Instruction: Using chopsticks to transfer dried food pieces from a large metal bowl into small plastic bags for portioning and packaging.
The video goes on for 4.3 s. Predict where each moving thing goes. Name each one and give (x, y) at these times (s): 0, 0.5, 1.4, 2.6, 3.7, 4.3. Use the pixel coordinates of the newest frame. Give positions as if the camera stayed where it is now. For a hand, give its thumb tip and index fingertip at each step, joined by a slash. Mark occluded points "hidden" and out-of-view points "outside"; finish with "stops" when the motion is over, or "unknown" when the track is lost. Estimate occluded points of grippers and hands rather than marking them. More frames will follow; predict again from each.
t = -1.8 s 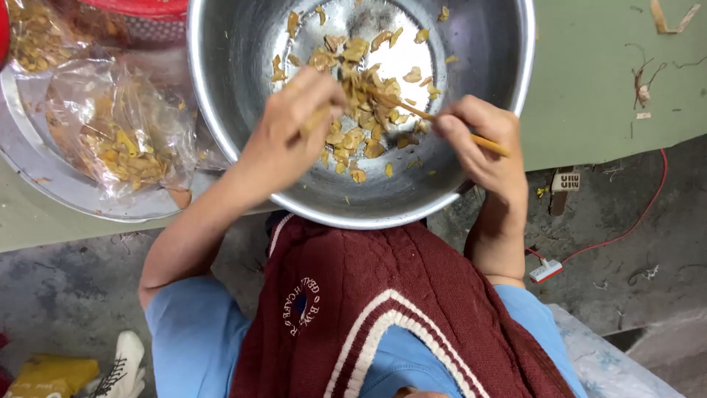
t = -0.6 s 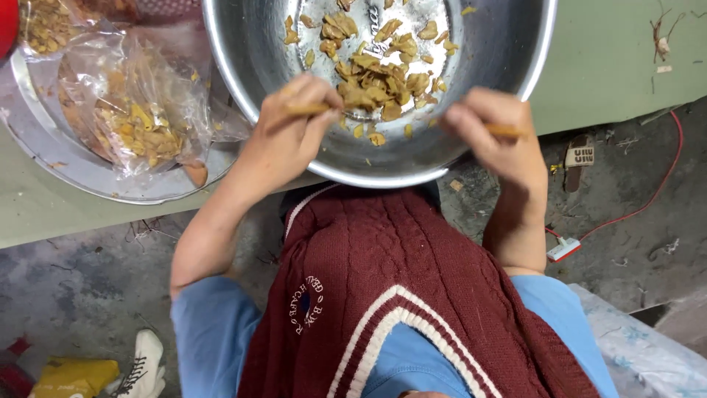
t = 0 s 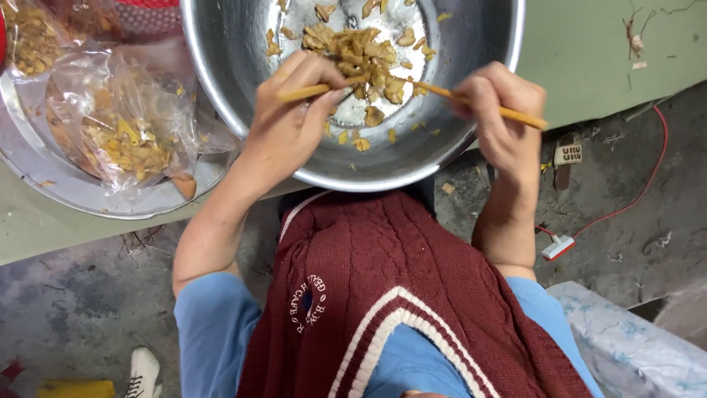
wooden chopstick: (324, 88) (271, 83) (280, 97) (279, 78) (312, 68) (285, 41)
wooden chopstick: (472, 102) (483, 69) (485, 101) (480, 100) (439, 74) (484, 62)
pile of dried food pieces: (359, 61) (353, 34) (338, 40) (338, 40) (349, 39) (354, 31)
left hand: (335, 88)/(339, 95) (283, 77)/(285, 79) (288, 93)/(294, 93) (285, 68)/(293, 73) (326, 61)/(333, 63) (295, 35)/(303, 36)
right hand: (474, 76)/(458, 101) (514, 43)/(487, 74) (501, 76)/(481, 106) (487, 76)/(472, 109) (443, 70)/(441, 85) (488, 40)/(470, 66)

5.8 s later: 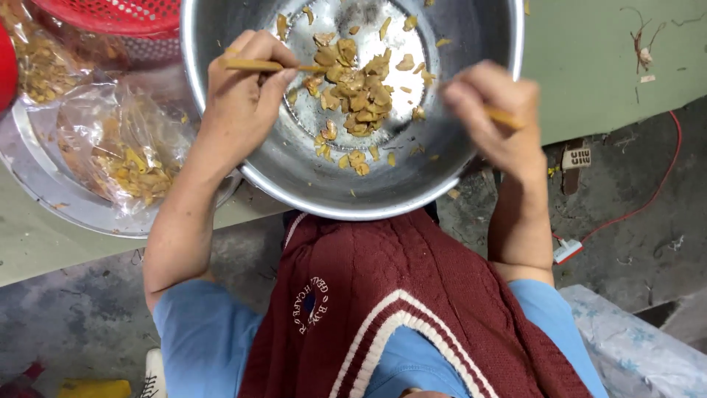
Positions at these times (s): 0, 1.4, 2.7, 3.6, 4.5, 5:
wooden chopstick: (276, 66) (272, 161) (299, 99) (348, 91) (303, 107) (321, 133)
wooden chopstick: (478, 108) (392, 104) (473, 85) (472, 111) (442, 128) (445, 140)
pile of dried food pieces: (356, 86) (338, 87) (362, 99) (379, 104) (370, 103) (371, 107)
left hand: (289, 69)/(291, 73) (288, 153)/(294, 151) (312, 80)/(321, 91) (363, 81)/(351, 98) (325, 105)/(324, 108) (333, 133)/(339, 133)
right hand: (448, 88)/(447, 98) (355, 100)/(375, 111) (453, 81)/(460, 84) (466, 102)/(466, 115) (440, 127)/(440, 141) (451, 126)/(447, 148)

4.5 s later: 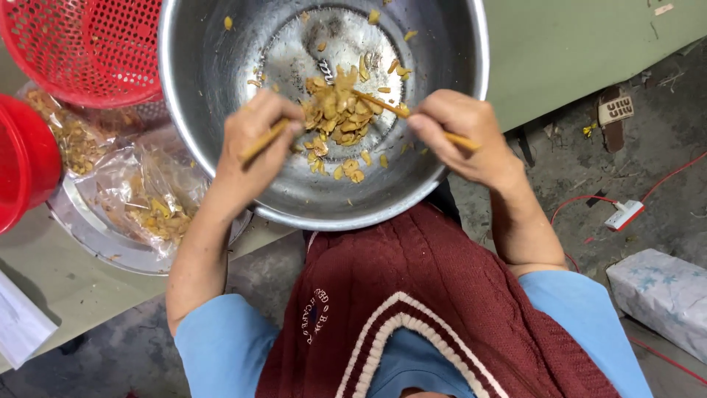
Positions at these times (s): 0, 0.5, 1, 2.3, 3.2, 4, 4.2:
wooden chopstick: (278, 129) (298, 151) (291, 141) (298, 148) (305, 157) (290, 173) (295, 162)
wooden chopstick: (415, 118) (419, 130) (411, 127) (416, 116) (413, 126) (426, 136) (416, 131)
left hand: (299, 122)/(299, 125) (310, 147)/(315, 146) (301, 134)/(306, 139) (309, 135)/(312, 144) (313, 151)/(318, 151) (301, 166)/(306, 166) (306, 157)/(313, 159)
right hand: (412, 118)/(418, 131) (420, 116)/(424, 137) (400, 114)/(412, 135) (420, 100)/(420, 123) (412, 107)/(413, 136) (433, 116)/(430, 146) (421, 117)/(416, 140)

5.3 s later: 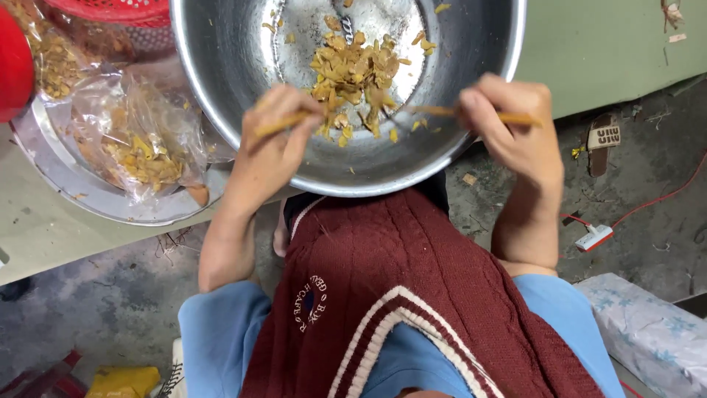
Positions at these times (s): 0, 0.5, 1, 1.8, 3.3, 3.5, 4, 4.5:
wooden chopstick: (296, 118) (321, 125) (281, 153) (265, 135) (300, 106) (259, 74) (274, 76) (284, 55)
wooden chopstick: (470, 114) (463, 112) (449, 138) (414, 139) (448, 97) (485, 85) (491, 85) (451, 50)
left hand: (311, 112)/(319, 119) (342, 123)/(347, 123) (297, 151)/(304, 153) (281, 132)/(284, 133) (313, 98)/(319, 98) (272, 70)/(275, 76) (284, 67)/(291, 74) (298, 49)/(306, 56)
right hand: (464, 93)/(466, 125) (467, 91)/(460, 117) (446, 119)/(444, 145) (400, 137)/(416, 148) (455, 80)/(443, 104) (505, 54)/(485, 85) (503, 53)/(477, 84) (462, 27)/(453, 62)

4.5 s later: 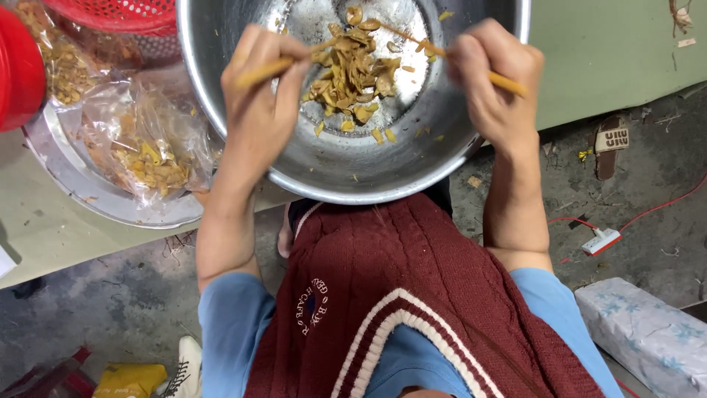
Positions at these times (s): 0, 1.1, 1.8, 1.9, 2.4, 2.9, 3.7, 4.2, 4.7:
wooden chopstick: (287, 62) (299, 104) (288, 97) (309, 88) (298, 96) (300, 103) (290, 112) (266, 101) (285, 87)
wooden chopstick: (453, 57) (457, 112) (454, 93) (421, 100) (441, 106) (444, 110) (476, 129) (481, 118) (433, 94)
pile of dried food pieces: (352, 73) (355, 86) (354, 86) (355, 83) (355, 87) (350, 80) (351, 76) (348, 77) (351, 67)
left hand: (300, 56)/(309, 64) (314, 98)/(322, 105) (300, 92)/(301, 100) (319, 85)/(324, 93) (313, 92)/(318, 98) (314, 99)/(321, 105) (306, 108)/(310, 112) (284, 97)/(287, 103) (296, 72)/(306, 81)
right hand: (464, 36)/(455, 70) (457, 95)/(450, 121) (464, 67)/(454, 98) (432, 84)/(426, 109) (445, 91)/(440, 116) (455, 92)/(444, 117) (484, 104)/(471, 130) (499, 94)/(479, 117) (410, 75)/(418, 100)

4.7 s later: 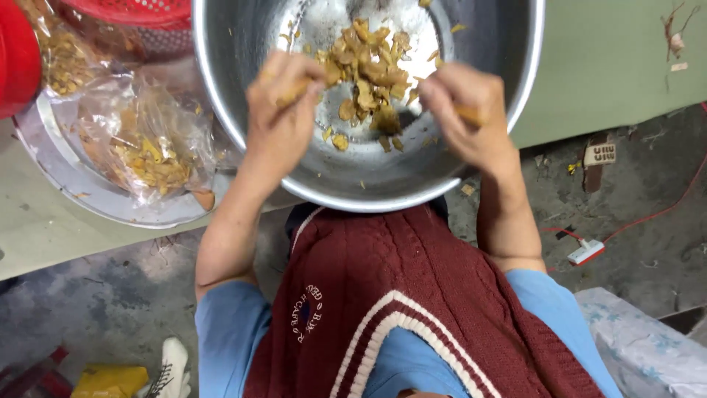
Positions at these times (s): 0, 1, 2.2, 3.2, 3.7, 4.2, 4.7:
wooden chopstick: (300, 90) (275, 101) (320, 88) (283, 93) (309, 128) (283, 83) (306, 81)
wooden chopstick: (449, 104) (493, 104) (454, 96) (492, 101) (471, 132) (482, 97) (440, 97)
pile of dried food pieces: (368, 73) (353, 79) (358, 83) (362, 78) (365, 77) (356, 71) (363, 75)
left hand: (312, 75)/(322, 84) (287, 95)/(293, 93) (335, 83)/(343, 81) (299, 89)/(302, 88) (321, 129)/(331, 128) (301, 79)/(304, 84) (320, 75)/(324, 83)
right hand: (427, 84)/(433, 109) (510, 83)/(487, 107) (459, 81)/(443, 99) (521, 75)/(492, 99) (479, 114)/(476, 144) (502, 66)/(482, 101) (424, 79)/(435, 106)

